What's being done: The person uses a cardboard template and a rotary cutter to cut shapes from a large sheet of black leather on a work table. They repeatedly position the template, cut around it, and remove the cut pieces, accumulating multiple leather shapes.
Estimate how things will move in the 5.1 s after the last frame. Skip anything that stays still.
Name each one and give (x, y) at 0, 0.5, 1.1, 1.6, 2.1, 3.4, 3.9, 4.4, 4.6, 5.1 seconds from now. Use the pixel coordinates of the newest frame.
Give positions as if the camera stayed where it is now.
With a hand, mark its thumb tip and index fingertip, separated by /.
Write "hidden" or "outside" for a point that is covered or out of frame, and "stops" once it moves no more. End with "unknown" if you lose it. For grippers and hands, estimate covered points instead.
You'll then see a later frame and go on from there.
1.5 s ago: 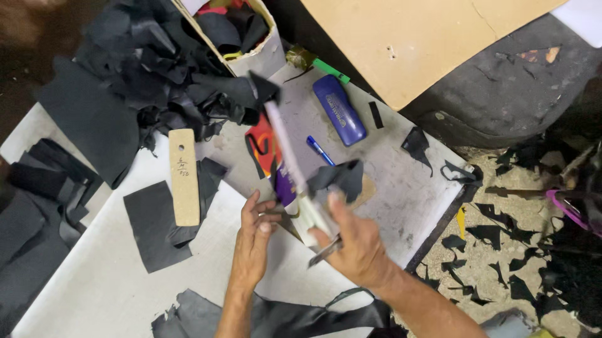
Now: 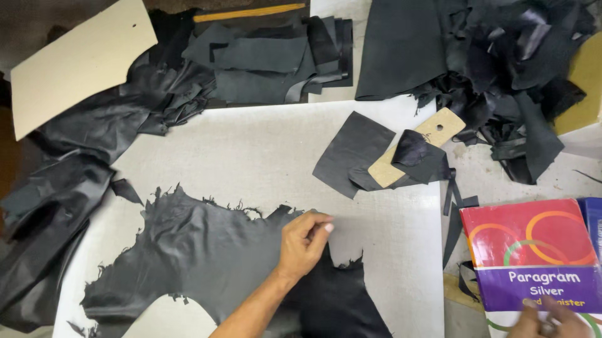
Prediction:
narrow cardboard template with hole: (416, 147) (418, 146) (432, 132) (353, 221) (427, 313) (394, 193) stops
ragged black leather piece: (226, 268) (226, 268) (226, 268) (226, 268) (226, 268) (246, 271) (222, 249) (195, 249) (224, 241) (251, 265)
thin metal cutting knife: hidden (380, 193) (381, 167) (416, 277) outside (398, 334) (343, 298) (203, 302) (289, 317) (399, 307)
left hand: (330, 227)/(330, 222) (315, 289)/(303, 252) (325, 290)/(311, 249) (328, 318)/(333, 266) (249, 253)/(239, 216) unknown

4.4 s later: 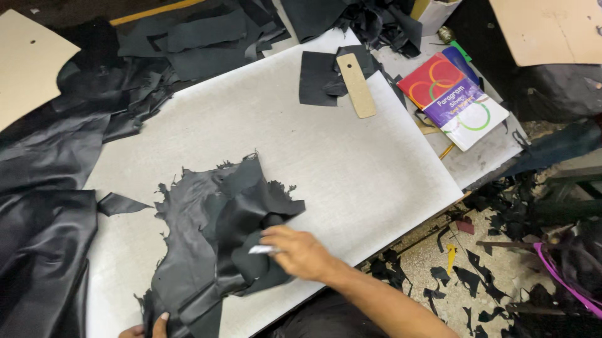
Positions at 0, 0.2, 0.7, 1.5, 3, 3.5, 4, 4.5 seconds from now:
ragged black leather piece: (212, 239) (226, 236) (284, 197) (287, 210) outside outside outside hidden
thin metal cutting knife: (264, 250) (335, 223) (396, 168) (417, 176) hidden hidden (358, 219) (346, 191)
large glossy black leather sheet: (45, 263) (45, 263) (45, 263) (45, 263) (45, 263) (45, 263) outside (182, 280)
left hand: (167, 306)/(155, 321) (158, 293)/(153, 308) (276, 211)/(252, 193) (300, 215)/(262, 203) (277, 241)/(247, 223) (213, 332)/(215, 328) outside outside/(280, 322)
right hand: (275, 253)/(265, 243) (329, 227)/(327, 223) (397, 173)/(395, 167) (418, 172)/(417, 167) unknown

